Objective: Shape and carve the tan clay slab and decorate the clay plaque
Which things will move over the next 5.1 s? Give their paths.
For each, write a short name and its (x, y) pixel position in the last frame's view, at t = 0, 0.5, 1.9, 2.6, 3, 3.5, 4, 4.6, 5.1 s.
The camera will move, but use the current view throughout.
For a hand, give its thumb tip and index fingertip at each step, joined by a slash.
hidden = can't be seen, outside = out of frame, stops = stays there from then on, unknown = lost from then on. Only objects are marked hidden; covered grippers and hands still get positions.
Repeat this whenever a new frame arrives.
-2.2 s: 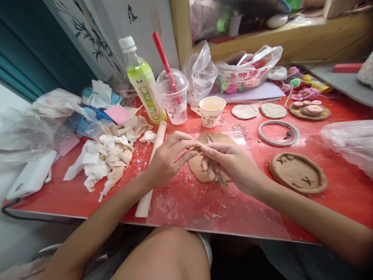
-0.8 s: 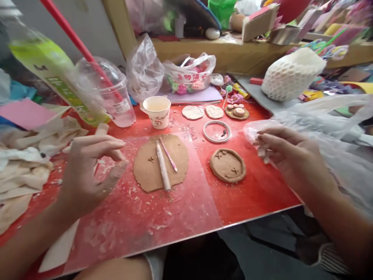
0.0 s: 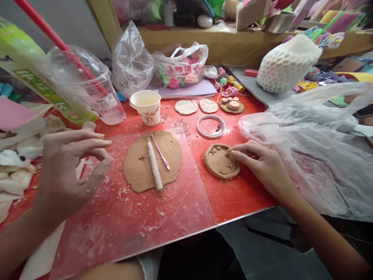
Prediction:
left hand: (112, 156)/(109, 159) (114, 158)/(115, 154) (116, 159)/(117, 157) (118, 158)/(117, 156) (117, 160)/(118, 156) (117, 160)/(119, 157) (118, 161)/(121, 156) (120, 164)/(125, 159) (122, 169)/(130, 163)
right hand: (233, 153)/(230, 153) (230, 155)/(226, 154) (244, 153)/(235, 153) (238, 159)/(231, 154) (239, 160)/(231, 155) (242, 160)/(234, 165) unknown

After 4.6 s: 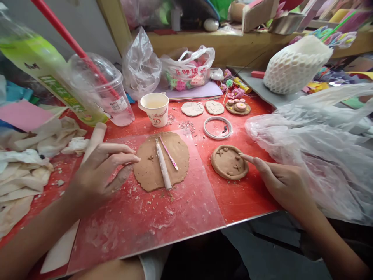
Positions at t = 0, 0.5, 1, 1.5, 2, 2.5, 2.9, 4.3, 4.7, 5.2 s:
small tan clay cutout: (151, 158) (151, 158) (151, 158) (149, 162) (136, 155) (119, 146) (124, 146) (238, 159) stops
left hand: (132, 164)/(137, 159) (134, 168)/(141, 163) (135, 164)/(143, 159) (146, 163)/(150, 159) (121, 152)/(123, 156) (114, 144)/(119, 146) (121, 150)/(123, 149) stops
right hand: (252, 163)/(241, 159) (249, 167)/(240, 158) (254, 167)/(246, 154) (243, 196)/(236, 193) (100, 160)/(114, 179) (118, 144)/(119, 176) (120, 140)/(120, 162) (254, 171)/(253, 148) (254, 171)/(251, 148) (252, 172)/(248, 153)

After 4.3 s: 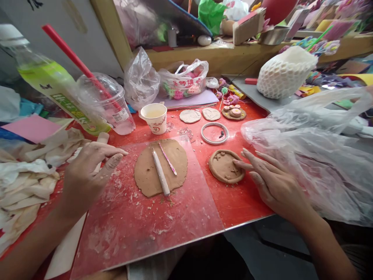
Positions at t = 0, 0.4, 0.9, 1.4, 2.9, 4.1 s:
left hand: (120, 155)/(125, 154) (120, 156)/(125, 154) (122, 157)/(125, 154) (123, 157)/(126, 155) (126, 161)/(130, 160) (129, 163)/(133, 162)
right hand: (251, 174)/(246, 152) (250, 174)/(245, 152) (249, 176)/(242, 156) (248, 176)/(241, 155) (164, 111)/(161, 112) (249, 178)/(236, 163)

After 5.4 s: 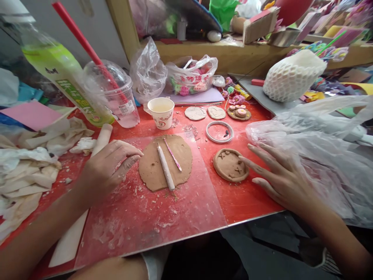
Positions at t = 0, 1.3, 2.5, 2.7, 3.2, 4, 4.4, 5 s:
left hand: (137, 157)/(140, 156) (138, 158)/(142, 158) (143, 164)/(140, 164) (143, 165)/(136, 168) (140, 163)/(136, 167) (138, 163)/(138, 156) (135, 159)/(137, 156) (133, 165)/(136, 165)
right hand: (252, 178)/(244, 159) (250, 180)/(242, 157) (250, 180)/(242, 158) (250, 180)/(243, 157) (250, 179)/(242, 158) (181, 165)/(171, 169) (131, 162)/(132, 170) (130, 165)/(142, 174)

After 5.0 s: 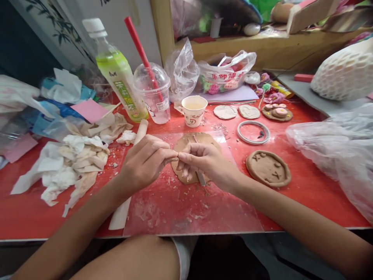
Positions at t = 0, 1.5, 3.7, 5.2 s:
left hand: (173, 156)/(176, 156) (175, 153)/(174, 153) (180, 153)/(179, 149) (152, 169)/(170, 168)
right hand: (175, 155)/(182, 165) (182, 150)/(186, 159) (203, 126)/(202, 133) (189, 143)/(190, 147)

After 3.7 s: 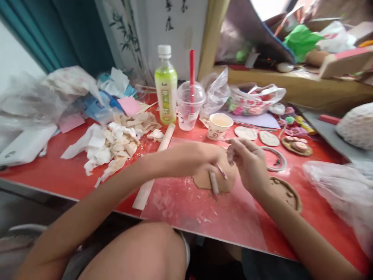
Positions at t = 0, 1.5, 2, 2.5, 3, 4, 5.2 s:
left hand: (204, 160)/(202, 155) (175, 167)/(189, 171) (174, 169)/(188, 172) (175, 171)/(188, 175) (183, 173)/(180, 173) (181, 171)/(178, 173) (181, 170)/(179, 171)
right hand: (230, 142)/(226, 148) (213, 153)/(211, 157) (212, 154)/(210, 159) (210, 154)/(210, 161) (209, 155)/(209, 163) (207, 158)/(208, 165) (206, 158)/(207, 163)

